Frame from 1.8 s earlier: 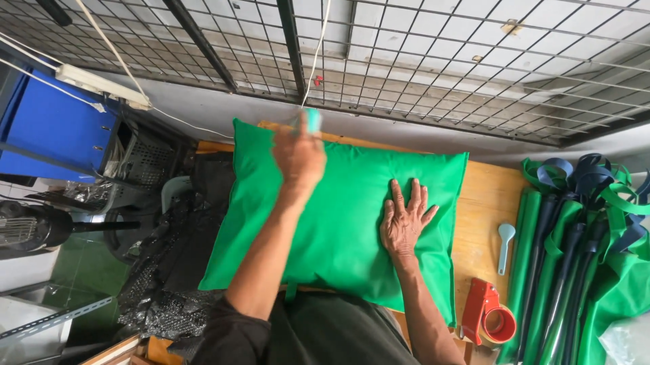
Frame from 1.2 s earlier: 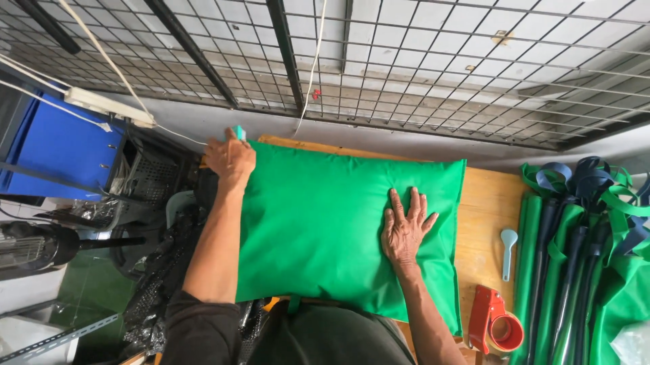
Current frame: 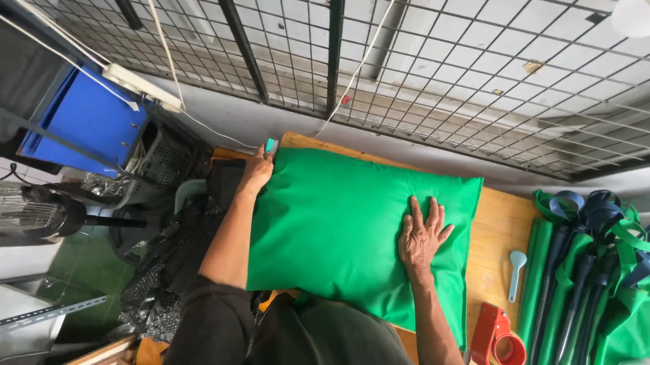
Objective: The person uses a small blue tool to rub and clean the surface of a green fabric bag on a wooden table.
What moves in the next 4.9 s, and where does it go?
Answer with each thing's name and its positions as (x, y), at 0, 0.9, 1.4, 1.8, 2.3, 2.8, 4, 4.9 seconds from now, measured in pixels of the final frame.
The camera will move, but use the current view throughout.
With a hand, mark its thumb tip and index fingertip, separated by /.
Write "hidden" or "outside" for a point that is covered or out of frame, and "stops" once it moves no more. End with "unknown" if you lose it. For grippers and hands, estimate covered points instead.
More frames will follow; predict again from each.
teal rectangular sponge: (270, 147) (244, 243) (251, 201) (267, 175) (271, 155) (274, 142) (194, 279) (281, 313)
left hand: (267, 148)/(262, 142) (242, 247)/(238, 236) (251, 206)/(244, 199) (268, 188)/(260, 173) (270, 161)/(261, 150) (271, 148)/(263, 135) (208, 286)/(185, 279) (304, 307)/(283, 293)
right hand: (408, 218)/(412, 199) (410, 220)/(413, 201) (410, 225)/(414, 205) (411, 226)/(416, 207) (409, 222)/(415, 204) (409, 215)/(414, 198) (409, 219)/(414, 201) (286, 337)/(265, 309)

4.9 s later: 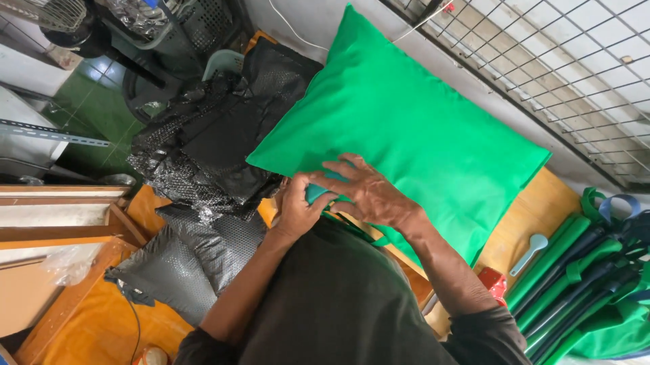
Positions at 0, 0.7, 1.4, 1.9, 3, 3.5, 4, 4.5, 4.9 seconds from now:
stuffed green fabric bag: (398, 147) (399, 144) (394, 144) (391, 147) (409, 159) stops
teal rectangular sponge: (317, 193) (271, 180) (343, 211) (367, 207) (510, 261) (412, 63) (384, 47) (357, 32) (335, 20)
left hand: (337, 199)/(320, 178) (254, 148)/(256, 149) (296, 164)/(294, 167) (341, 199)/(331, 200) (452, 162)/(450, 107) (429, 174)/(419, 126) (437, 172)/(426, 115) (424, 172)/(422, 127) (416, 168)/(415, 122)
right hand: (323, 212)/(308, 180) (293, 176)/(283, 177) (360, 210)/(349, 209) (363, 229)/(383, 213) (495, 260)/(522, 264) (404, 74)/(411, 57) (563, 161)/(572, 165) (399, 67)/(399, 73) (353, 27)/(345, 21)

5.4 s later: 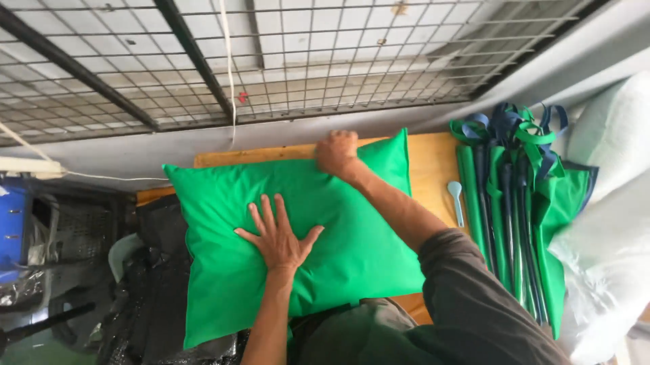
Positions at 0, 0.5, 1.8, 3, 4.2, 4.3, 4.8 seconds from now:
stuffed green fabric bag: (300, 235) (300, 235) (300, 235) (300, 235) (321, 230) (320, 233) (316, 250)
teal rectangular sponge: (298, 188) (410, 198) (438, 191) stops
small light blue brush: (457, 200) (457, 200) (462, 181) (427, 239) (295, 315) (296, 306) outside
left hand: (322, 229)/(279, 198) (331, 215)/(287, 183) (290, 240)/(255, 214) (226, 266)/(193, 264) (302, 339)/(297, 316) (301, 342)/(296, 318) outside/(302, 340)
right hand: (322, 154)/(326, 152) (412, 213)/(414, 194) (457, 202)/(469, 190) (427, 261)/(427, 261) (310, 322)/(294, 311) (310, 319)/(295, 307) outside/(304, 364)

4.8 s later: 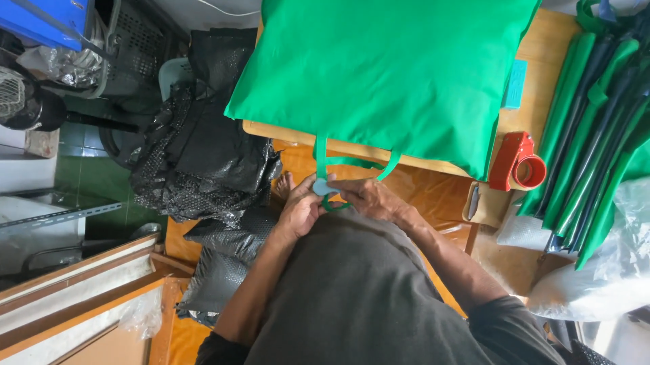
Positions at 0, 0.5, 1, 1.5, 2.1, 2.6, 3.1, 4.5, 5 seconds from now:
stuffed green fabric bag: (378, 66) (382, 65) (400, 51) (401, 55) (396, 59) (403, 52) (400, 52) (407, 43) (391, 44)
small light blue brush: (326, 189) (339, 191) (362, 174) (397, 174) (369, 187) (399, 157) (416, 150) (445, 99) (418, 109)
left hand: (325, 195)/(327, 171) (325, 174)/(336, 165) (345, 157)/(347, 135) (338, 168)/(336, 164) (335, 193)/(324, 187) (339, 198)/(330, 192) (329, 202)/(318, 199) (393, 53)/(387, 56) (391, 27)/(383, 33)
right hand: (340, 192)/(328, 181) (358, 204)/(345, 190) (379, 196)/(369, 175) (405, 195)/(400, 174) (387, 198)/(378, 185) (410, 171)/(404, 157) (421, 172)/(417, 158) (445, 119)/(452, 99) (425, 126)/(427, 110)

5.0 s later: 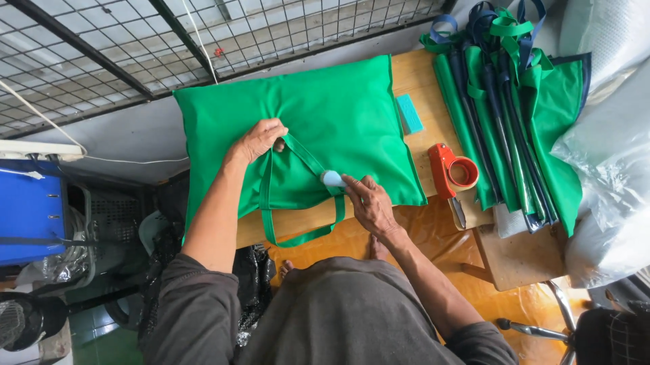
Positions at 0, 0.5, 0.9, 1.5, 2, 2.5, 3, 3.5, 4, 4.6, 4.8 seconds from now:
small light blue brush: (336, 180) (293, 146) (344, 202) (292, 140) (316, 165) (315, 184) (314, 164) (288, 177) (282, 188) (275, 202) (298, 154)
left hand: (287, 132)/(284, 138) (285, 131)/(285, 136) (288, 129)/(287, 134) (284, 129)/(283, 134) (293, 146)/(288, 151) (305, 170)/(306, 157) (323, 143)/(322, 132) (321, 128)/(313, 119) stops
right hand: (348, 190)/(343, 178) (302, 152)/(302, 148) (354, 212)/(352, 206) (300, 145)/(302, 143) (327, 177)/(323, 173) (333, 191)/(329, 186) (322, 175)/(323, 170) (299, 184)/(302, 188) (276, 214)/(281, 215) (286, 209)/(289, 211) (310, 164)/(312, 169)

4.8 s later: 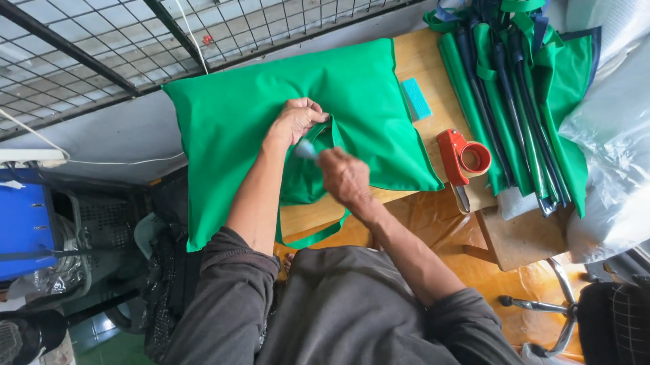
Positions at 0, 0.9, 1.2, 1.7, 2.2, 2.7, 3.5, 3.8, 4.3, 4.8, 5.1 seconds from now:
stuffed green fabric bag: (297, 130) (295, 129) (294, 130) (307, 146) (308, 144) (327, 166) (332, 192) (335, 176) (325, 129) (327, 145) (329, 147)
small light blue brush: (309, 152) (346, 172) (338, 192) (394, 201) (435, 137) (404, 245) (422, 275) (367, 279) (311, 227) (286, 264) (331, 246)
left hand: (326, 120)/(320, 111) (325, 116)/(321, 108) (325, 116)/(322, 109) (350, 179)/(353, 188) (241, 213)/(228, 239) (236, 166)/(222, 169) (247, 218)/(246, 224) (242, 158)/(235, 152) (269, 227)/(268, 231) (277, 261)/(283, 258) (276, 260)/(282, 256)
right hand: (323, 161)/(325, 167) (355, 178)/(358, 185) (349, 201)/(354, 201) (404, 214)/(406, 216) (420, 145)/(434, 154) (391, 256)/(405, 261) (417, 284)/(416, 288) (376, 279)/(370, 277) (313, 247)/(323, 237) (298, 262)/(308, 261) (336, 249)/(344, 249)

